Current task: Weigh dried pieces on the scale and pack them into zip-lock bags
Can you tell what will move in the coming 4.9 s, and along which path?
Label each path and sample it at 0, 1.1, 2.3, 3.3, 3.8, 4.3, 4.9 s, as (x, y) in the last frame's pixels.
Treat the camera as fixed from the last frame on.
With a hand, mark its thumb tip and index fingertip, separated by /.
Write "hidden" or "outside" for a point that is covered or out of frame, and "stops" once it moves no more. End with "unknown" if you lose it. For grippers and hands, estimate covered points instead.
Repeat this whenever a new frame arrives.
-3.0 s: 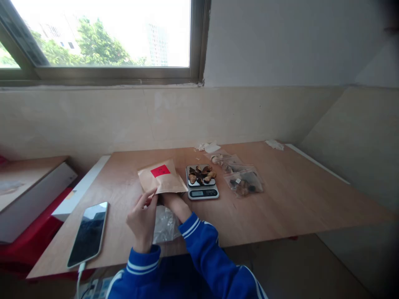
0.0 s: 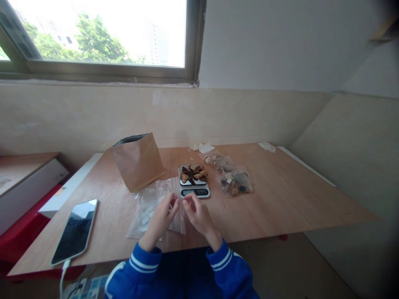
clear zip-lock bag: (159, 212) (173, 182) (173, 180) (169, 180) stops
handful of dark and tan dried pieces: (190, 176) (191, 175) (175, 174) (172, 180) stops
handful of tan and brown dried pieces: (200, 174) hidden hidden (186, 172) (189, 171) (191, 172) (174, 166)
left hand: (178, 202)/(177, 207) (167, 176)/(164, 174) (167, 177)/(167, 176) (160, 178)/(161, 178) stops
right hand: (187, 200)/(185, 201) (199, 177)/(198, 172) (175, 171)/(174, 173) (185, 177)/(191, 167) (190, 176)/(190, 171) (193, 174)/(193, 169) (171, 169)/(173, 170)

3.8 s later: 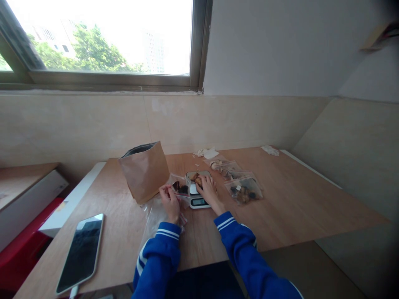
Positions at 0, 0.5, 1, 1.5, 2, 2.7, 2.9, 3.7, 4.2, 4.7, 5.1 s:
clear zip-lock bag: (180, 189) (180, 188) (181, 188) (181, 188) (179, 188) (179, 187) (180, 187) (185, 191) (200, 193) (201, 200) (203, 197)
handful of tan and brown dried pieces: (197, 179) (200, 179) (186, 175) (182, 183) hidden hidden hidden hidden hidden hidden hidden
small dried piece: hidden hidden hidden hidden hidden (193, 178) (189, 166) hidden hidden hidden hidden
left hand: (169, 188)/(170, 188) (170, 188)/(170, 188) (171, 188)/(171, 188) (172, 188)/(173, 188) (169, 187)/(169, 187) (169, 187)/(169, 188) (169, 187)/(170, 188) (173, 188)/(171, 187) (181, 185)/(183, 183) (192, 190)/(196, 192) (185, 188)/(189, 194)
right hand: (197, 184)/(198, 178) (201, 182)/(200, 176) (182, 178)/(183, 179) (181, 173)/(180, 178) (180, 165)/(179, 168) (191, 178)/(191, 175) (189, 169)/(188, 167) (187, 194)/(193, 176) (214, 180)/(211, 175) (207, 183)/(202, 178) (215, 182)/(210, 180)

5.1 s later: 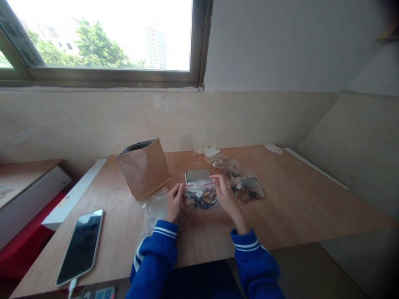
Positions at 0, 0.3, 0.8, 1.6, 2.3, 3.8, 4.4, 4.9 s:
clear zip-lock bag: (201, 195) (200, 197) (209, 201) (203, 202) (206, 206) stops
left hand: (184, 186)/(188, 192) (178, 185)/(182, 194) (189, 187)/(193, 189) (184, 186)/(186, 190) (190, 193)/(191, 194) (187, 197)/(186, 197) (189, 199)/(187, 199) (191, 199)/(191, 199)
right hand: (213, 180)/(209, 178) (217, 181)/(212, 177) (229, 184)/(223, 183) (214, 207)/(210, 206) (223, 194)/(218, 194) (223, 194)/(220, 195) (220, 195)/(219, 195) (220, 194)/(218, 194)

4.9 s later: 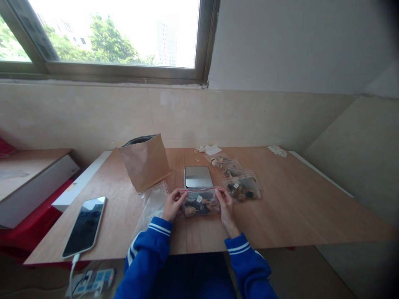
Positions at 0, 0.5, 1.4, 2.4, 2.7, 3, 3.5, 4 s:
left hand: (187, 192)/(187, 193) (186, 192)/(185, 193) (188, 193)/(186, 194) (193, 198)/(191, 197) (193, 199)/(192, 199) (199, 201)/(198, 200) stops
right hand: (216, 191)/(215, 191) (213, 191)/(211, 190) (210, 193)/(209, 193) (207, 199)/(206, 200) (208, 199)/(207, 201) (207, 202)/(205, 201) (216, 197)/(214, 187) (208, 197)/(205, 202)

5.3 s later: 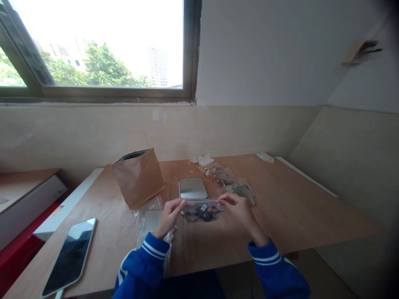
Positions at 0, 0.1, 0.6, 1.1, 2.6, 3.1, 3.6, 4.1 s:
brown paper pouch with red label: (139, 178) (139, 178) (139, 178) (142, 181) (153, 196) (156, 194) (157, 192) (158, 191)
clear zip-lock bag: (203, 211) (208, 209) (233, 201) (229, 193) stops
small handful of dark and pale dried pieces: hidden hidden hidden hidden hidden hidden (162, 212) (179, 201)
left hand: (187, 201)/(192, 209) (185, 200)/(191, 205) (130, 154)/(125, 143) (131, 168)/(126, 156) (155, 210)/(155, 205) (150, 206)/(150, 201) (151, 204)/(151, 198) (153, 199)/(154, 193)
right hand: (218, 199)/(217, 202) (226, 196)/(225, 199) (230, 197)/(234, 189) (198, 187)/(197, 176) unknown

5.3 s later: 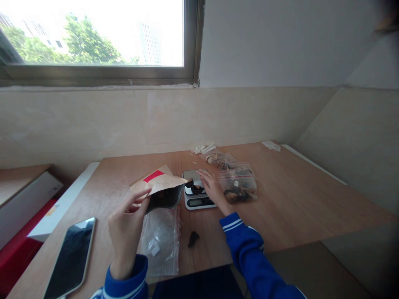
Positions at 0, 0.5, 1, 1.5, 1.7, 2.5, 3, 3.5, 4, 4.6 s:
dark dried piece: (193, 238) (193, 238) (192, 241) (205, 179) (205, 187) stops
right hand: (201, 179)/(195, 172) (201, 193)/(194, 189) (191, 243)/(185, 240) (206, 180)/(205, 177) (214, 180)/(208, 178) (139, 199)/(134, 194) (159, 206)/(151, 207) (157, 207)/(148, 203) (157, 211)/(151, 205) (155, 210)/(154, 197)

